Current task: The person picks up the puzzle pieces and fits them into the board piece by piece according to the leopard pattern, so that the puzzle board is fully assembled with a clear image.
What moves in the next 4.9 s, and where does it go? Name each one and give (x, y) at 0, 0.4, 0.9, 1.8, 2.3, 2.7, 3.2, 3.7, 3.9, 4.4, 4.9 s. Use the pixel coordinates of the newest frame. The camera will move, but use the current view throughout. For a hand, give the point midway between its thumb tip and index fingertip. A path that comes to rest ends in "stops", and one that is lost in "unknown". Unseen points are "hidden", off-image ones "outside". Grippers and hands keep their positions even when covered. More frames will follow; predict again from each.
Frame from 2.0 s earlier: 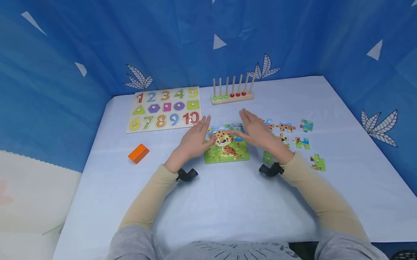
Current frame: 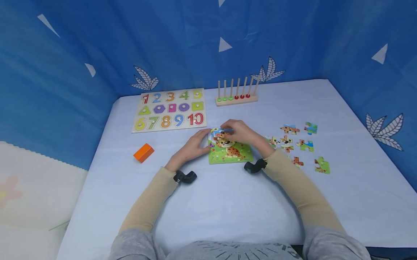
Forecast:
puzzle piece with leopard forehead: (290, 129) (290, 129) (290, 129) (290, 129) (290, 129) (289, 129) (240, 129) (228, 132) stops
right hand: (222, 132) (219, 133) (218, 134) (265, 116) (295, 129) (294, 128) (246, 127) (231, 132) (231, 132) (222, 133) (256, 114)

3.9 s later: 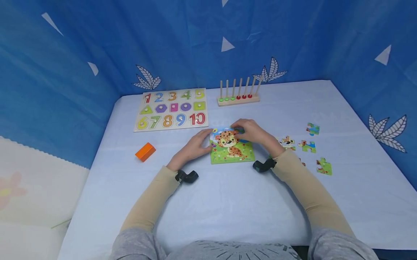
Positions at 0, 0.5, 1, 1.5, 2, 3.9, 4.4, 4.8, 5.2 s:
puzzle piece with blue sky and leaves: (313, 129) (313, 129) (313, 129) (313, 129) (313, 129) (243, 133) stops
right hand: (232, 132) (224, 133) (258, 115) (318, 127) (317, 128) (236, 135) (244, 127) (275, 140) (278, 144)

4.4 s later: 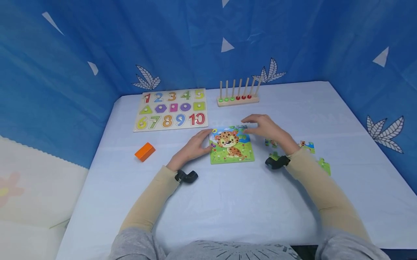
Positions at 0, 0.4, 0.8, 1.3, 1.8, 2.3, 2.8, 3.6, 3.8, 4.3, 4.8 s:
puzzle piece with leopard cheek: (270, 143) (270, 143) (272, 141) (246, 141) (223, 142) stops
green grass corner puzzle piece: (274, 156) (274, 156) (274, 156) (274, 156) (274, 156) (274, 156) (274, 156) (275, 159) (272, 156) (221, 153) (220, 155)
right hand: (244, 128) (274, 140) (277, 144) (247, 141) (221, 144) (218, 145) (232, 138) (275, 160) (270, 157) (220, 154) (218, 154)

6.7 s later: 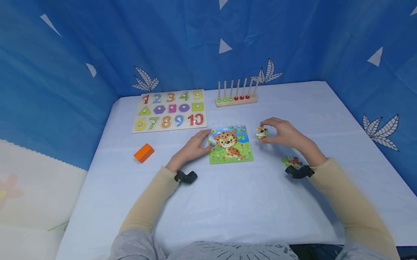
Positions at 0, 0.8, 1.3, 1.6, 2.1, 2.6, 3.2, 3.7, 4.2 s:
puzzle piece with leopard face: (262, 132) (230, 142) stops
blue and green edge puzzle piece: (305, 146) (305, 146) (305, 146) (305, 146) (305, 145) (304, 145) (247, 136) (242, 141) (242, 142)
right hand: (262, 134) (226, 143) (238, 133) (290, 129) (312, 145) (311, 144) (253, 135) (244, 141) (235, 142)

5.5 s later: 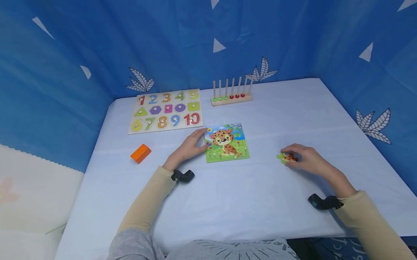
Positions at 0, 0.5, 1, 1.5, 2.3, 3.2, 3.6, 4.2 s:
puzzle piece with leopard paws: (287, 157) (251, 145) (227, 150) stops
right hand: (286, 160) (246, 147) (222, 153) (221, 153) (318, 149) (319, 162) (316, 160) (310, 156)

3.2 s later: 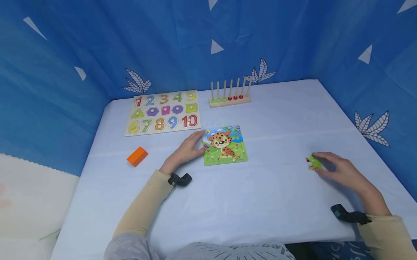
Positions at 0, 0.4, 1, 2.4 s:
green puzzle piece with leopard tail: (314, 162) (312, 161) (309, 159) (238, 153)
right hand: (318, 164) (315, 163) (308, 158) (234, 154)

